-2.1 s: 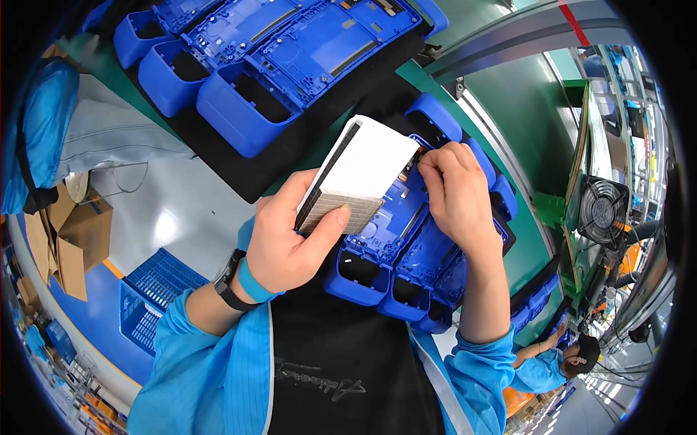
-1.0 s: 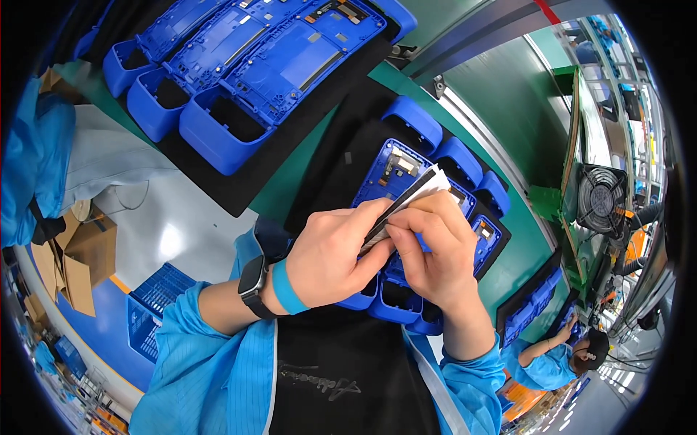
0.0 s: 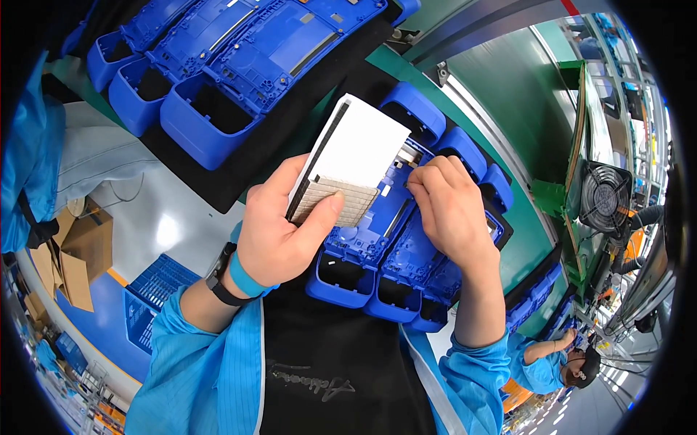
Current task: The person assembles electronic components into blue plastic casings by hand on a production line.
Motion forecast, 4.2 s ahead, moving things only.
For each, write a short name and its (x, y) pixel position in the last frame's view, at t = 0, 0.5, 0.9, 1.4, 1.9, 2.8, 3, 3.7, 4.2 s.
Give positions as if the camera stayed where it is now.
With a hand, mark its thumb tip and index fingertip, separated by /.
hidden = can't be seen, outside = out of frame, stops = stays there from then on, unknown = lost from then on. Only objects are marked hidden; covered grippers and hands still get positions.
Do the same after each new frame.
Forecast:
white backing sheets with grey adhesive pads: (351, 161) (377, 176) (420, 194) (401, 168) (365, 166) (367, 167) (367, 170) (401, 190) (445, 223)
left hand: (337, 199)/(333, 159) (362, 212)/(359, 172) (402, 238)/(406, 195) (381, 206)/(378, 156) (351, 206)/(350, 158) (351, 209)/(350, 160) (350, 210)/(352, 161) (382, 228)/(385, 180) (426, 266)/(437, 223)
right hand: (417, 185)/(417, 182) (423, 188)/(426, 180) (402, 222)/(413, 213) (461, 211)/(463, 212) (457, 202)/(459, 199) (455, 203)/(460, 199) (463, 210)/(467, 207) (458, 216)/(462, 212) (436, 244)/(445, 239)

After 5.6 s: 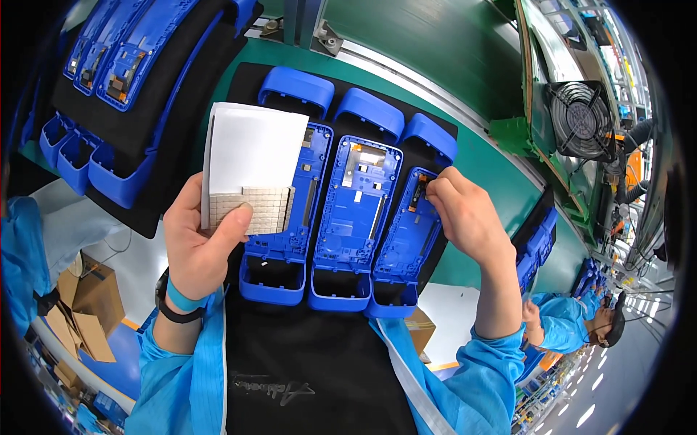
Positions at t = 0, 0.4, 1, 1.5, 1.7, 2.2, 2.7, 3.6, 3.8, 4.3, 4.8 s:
white backing sheets with grey adhesive pads: (253, 169) (255, 168) (246, 169) (245, 175) (232, 193) (228, 232) (405, 261) (353, 204) (342, 203) (306, 195) (188, 218)
black foam tray with three blue casings: (354, 209) (354, 209) (354, 209) (354, 209) (354, 209) (363, 215) (453, 260) (522, 252) stops
left hand: (244, 210)/(237, 175) (247, 210)/(240, 174) (235, 210)/(231, 175) (233, 214)/(229, 179) (212, 221)/(213, 187) (195, 257)/(214, 208) (388, 270)/(399, 248) (333, 245)/(336, 208) (322, 252)/(325, 213) (296, 242)/(294, 204) (192, 264)/(173, 230)
right hand: (433, 198)/(435, 194) (438, 200)/(441, 197) (441, 212)/(444, 211) (438, 216)/(442, 211) (457, 217)/(462, 211) (455, 258)/(456, 245) (464, 317)/(464, 310) (399, 240)/(406, 230) (341, 232)/(341, 226) (316, 216)/(315, 215) (287, 209)/(283, 204)

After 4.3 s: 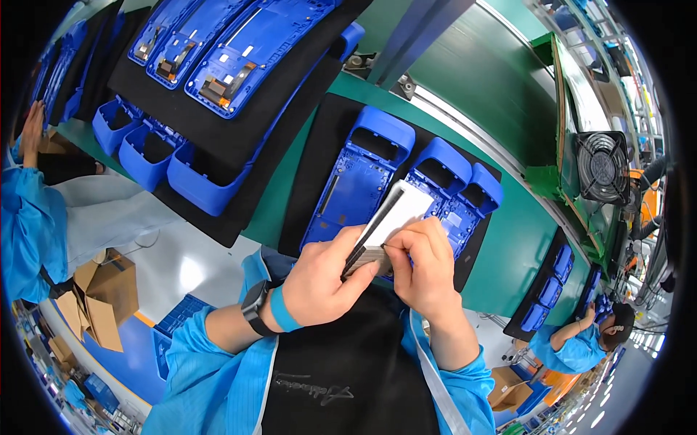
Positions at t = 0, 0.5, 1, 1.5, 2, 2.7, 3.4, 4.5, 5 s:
white backing sheets with grey adhesive pads: (389, 226) (270, 234) (249, 223) (254, 225) (257, 226) (279, 233) (336, 247) (297, 216) (300, 216)
left hand: (375, 267)/(378, 233) (269, 279)/(252, 244) (251, 270)/(234, 236) (255, 274)/(238, 239) (256, 275)/(240, 241) (273, 275)/(259, 242) (325, 283)/(321, 250) (291, 259)/(281, 225) unknown
right hand: (391, 244)/(395, 244) (361, 236)/(360, 231) (347, 222)/(343, 219) (346, 222)/(344, 220) (353, 231)/(351, 228) (355, 240)/(351, 235) (356, 265)/(353, 257) (401, 242)/(398, 241) (400, 243)/(399, 240)

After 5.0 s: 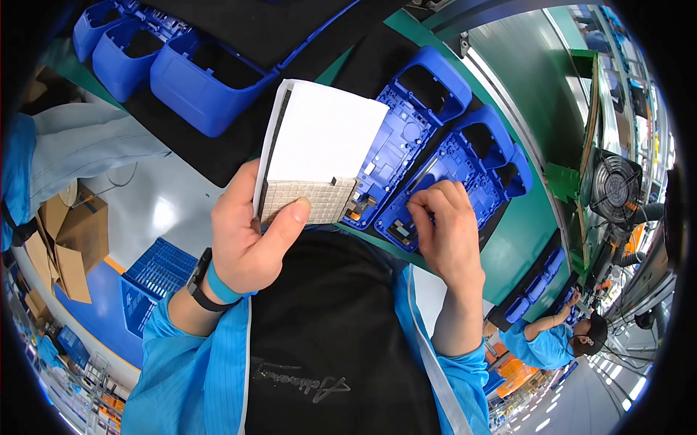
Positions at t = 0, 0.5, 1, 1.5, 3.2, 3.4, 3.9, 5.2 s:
white backing sheets with grey adhesive pads: (320, 154) (324, 156) (327, 157) (336, 167) (360, 142) stops
right hand: (418, 207)/(419, 204) (429, 219)/(430, 217) (422, 225)/(422, 221) (419, 229)/(421, 223) unknown

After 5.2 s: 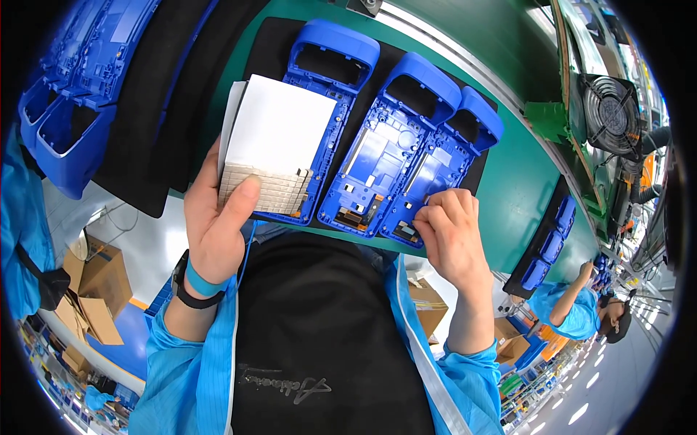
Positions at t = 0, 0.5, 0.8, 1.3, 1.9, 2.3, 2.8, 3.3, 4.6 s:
white backing sheets with grey adhesive pads: (274, 147) (279, 132) (344, 245) (449, 342) (19, 162) (28, 163) (54, 205) (65, 204) (94, 152)
black foam tray with three blue casings: (379, 152) (379, 152) (453, 182) (476, 193) (564, 264) stops
stack of black foam trays with blue casings: (100, 71) (100, 71) (100, 71) (100, 71) (100, 71) (100, 71) (82, 26) (77, 56) (211, 210)
left hand: (249, 182)/(243, 132) (250, 156)/(252, 122) (315, 259)/(333, 222) (404, 356)/(417, 325) (20, 199)/(17, 168) (22, 208)/(19, 165) (53, 242)/(47, 200) (66, 233)/(62, 198) (64, 171)/(100, 128)
right hand: (423, 223)/(423, 217) (441, 244)/(457, 225) (419, 286)/(424, 278) (461, 269)/(448, 251) (577, 253)/(573, 256) (363, 102)/(353, 100) (239, 55)/(233, 60) (155, 135)/(159, 121) (457, 283)/(426, 239)

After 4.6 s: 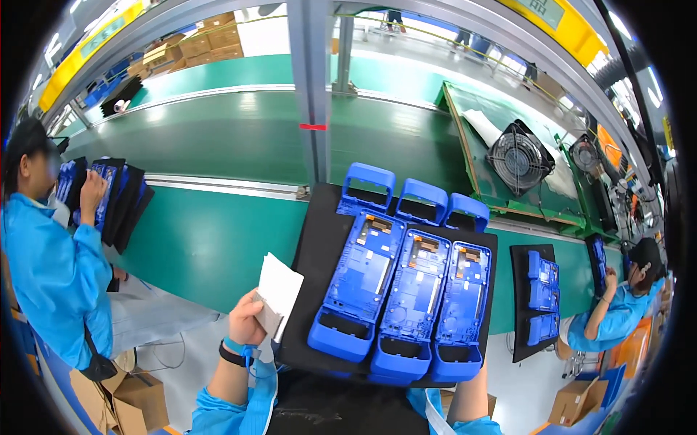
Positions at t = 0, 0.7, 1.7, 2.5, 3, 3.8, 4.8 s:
white backing sheets with grey adhesive pads: (277, 296) (330, 249) (345, 251) (293, 255) hidden hidden (356, 242)
left hand: (252, 306)/(270, 282) (314, 280)/(319, 255) (333, 286)/(331, 266) (279, 286)/(277, 268) unknown
right hand: (479, 298)/(457, 290) (521, 254)/(519, 247) (377, 274)/(377, 270) (387, 229)/(389, 229) (386, 231)/(389, 229) (394, 238)/(396, 234) (387, 254)/(384, 245)

